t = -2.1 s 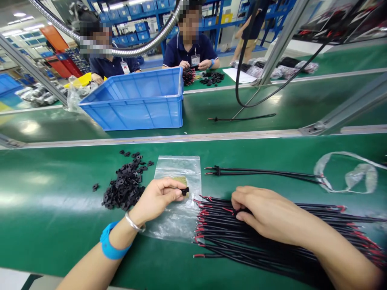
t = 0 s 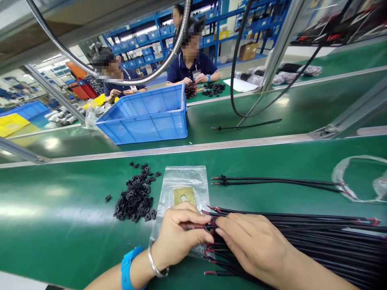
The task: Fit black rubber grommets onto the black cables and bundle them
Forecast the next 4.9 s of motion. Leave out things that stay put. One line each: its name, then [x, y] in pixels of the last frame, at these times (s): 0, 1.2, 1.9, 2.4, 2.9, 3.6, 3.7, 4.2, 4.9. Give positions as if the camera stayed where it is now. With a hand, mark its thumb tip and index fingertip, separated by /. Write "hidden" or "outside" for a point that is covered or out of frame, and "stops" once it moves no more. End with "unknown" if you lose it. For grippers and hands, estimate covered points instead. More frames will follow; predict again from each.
black rubber grommet: [211, 228] [223, 179] [222, 175] hidden hidden hidden hidden hidden hidden
black cable with red wire tips: [284, 235] [276, 182] [274, 181] hidden hidden hidden hidden hidden hidden
black rubber grommet: hidden hidden [152, 206] [186, 201] [193, 200] [196, 205] [203, 212] [209, 231] [231, 177]
black cable with red wire tips: hidden hidden hidden [286, 214] [283, 214] [278, 223] [276, 225] [270, 232] [290, 186]
left hand: [216, 242]/[210, 222] [151, 209]/[156, 208] [153, 209]/[158, 205] [187, 202]/[187, 193] [190, 203]/[192, 203] [198, 209]/[190, 208] [204, 221]/[194, 205] [219, 242]/[213, 222] [165, 202]/[169, 186]
right hand: [226, 229]/[218, 231] [235, 180]/[231, 180] [237, 212]/[239, 215] [236, 204]/[242, 211] [234, 202]/[236, 206] [225, 215]/[220, 218] [225, 219]/[218, 221] [222, 231]/[216, 235] [249, 184]/[236, 179]

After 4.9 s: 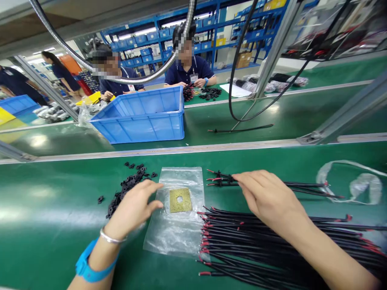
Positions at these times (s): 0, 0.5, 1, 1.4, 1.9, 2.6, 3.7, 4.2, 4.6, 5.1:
black cable with red wire tips: [281, 187] [268, 182] [267, 182] hidden hidden hidden hidden hidden hidden hidden
black rubber grommet: hidden hidden hidden [180, 196] [190, 198] [194, 207] [201, 221] [203, 224] [206, 233] [209, 229]
black cable with red wire tips: hidden hidden hidden hidden [279, 224] [274, 226] hidden [262, 231] [269, 236] [279, 242]
left hand: [161, 202]/[165, 187] [143, 191]/[147, 191] [145, 185]/[147, 184] [180, 195]/[180, 193] [184, 202]/[189, 201] [192, 202]/[186, 210] [208, 233]/[193, 214] [209, 235]/[200, 218] [214, 245]/[210, 233] [216, 237]/[210, 227]
right hand: [244, 185]/[231, 180] [235, 181]/[226, 176] [238, 200]/[236, 204] [260, 224]/[256, 225] [235, 216]/[241, 221] [220, 216]/[212, 215] unknown

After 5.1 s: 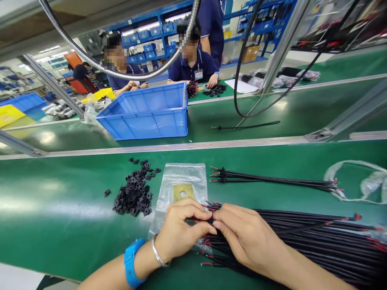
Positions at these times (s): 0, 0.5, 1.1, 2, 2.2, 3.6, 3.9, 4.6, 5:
black rubber grommet: [212, 221] [209, 210] [224, 175] [221, 174] hidden hidden hidden hidden hidden
black cable with red wire tips: [281, 234] [276, 224] [273, 180] [271, 181] hidden hidden hidden hidden hidden
black rubber grommet: hidden hidden hidden [180, 188] [184, 190] [191, 198] [190, 198] [187, 197] [183, 192]
black cable with red wire tips: hidden hidden hidden [279, 213] [276, 211] [254, 213] [236, 202] [320, 186] [267, 206]
left hand: [219, 229]/[213, 220] [205, 215]/[201, 199] [156, 181]/[156, 176] [181, 188]/[180, 184] [186, 196]/[187, 185] [197, 196]/[188, 195] unknown
right hand: [221, 219]/[221, 232] [222, 214]/[215, 214] [235, 176]/[229, 174] [230, 198]/[234, 205] [230, 197]/[232, 203] [218, 210]/[210, 203] [229, 204]/[229, 206] [286, 180]/[279, 161] [255, 210]/[246, 206]

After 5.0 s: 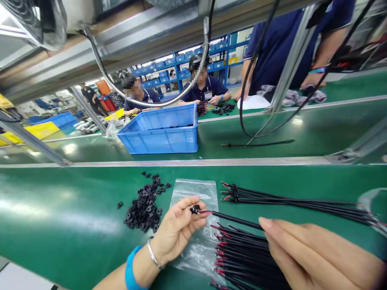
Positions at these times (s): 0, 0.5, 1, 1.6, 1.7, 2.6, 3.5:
black rubber grommet: [195, 209] [192, 211] [204, 225] [218, 248] [222, 257] [224, 243] [240, 190]
black cable with red wire tips: [284, 233] [278, 233] [284, 249] [289, 262] [293, 268] [296, 264] [301, 202]
left hand: [195, 211]/[198, 201] [189, 213]/[193, 205] [210, 241]/[202, 219] [226, 264]/[219, 248] [229, 266]/[223, 253] [219, 248]/[217, 231] [201, 221]/[202, 212]
right hand: [272, 237]/[260, 230] [259, 235]/[247, 229] [252, 247]/[233, 235] [238, 257]/[234, 270] [235, 258]/[236, 275] [237, 244]/[230, 253] [256, 189]/[249, 190]

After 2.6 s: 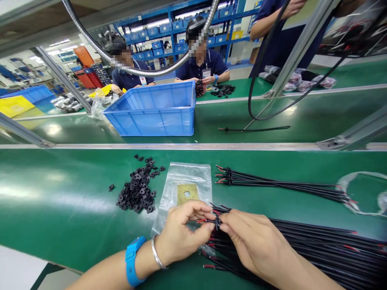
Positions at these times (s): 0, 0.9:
black rubber grommet: [217, 222] [233, 173]
black cable with red wire tips: [284, 239] [288, 183]
left hand: [212, 227]/[211, 211] [195, 203]/[196, 194]
right hand: [229, 223]/[222, 231] [248, 172]/[241, 173]

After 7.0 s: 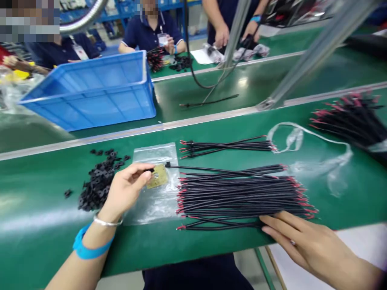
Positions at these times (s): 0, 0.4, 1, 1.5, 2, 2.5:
black cable with red wire tips: [233, 172] [224, 174] [235, 168] [243, 164] [249, 162] [231, 159]
left hand: [152, 172]/[152, 167] [151, 173]/[152, 168] [146, 169]/[148, 165] [114, 169]/[116, 167] [126, 167]/[126, 163] [159, 178]/[162, 176]

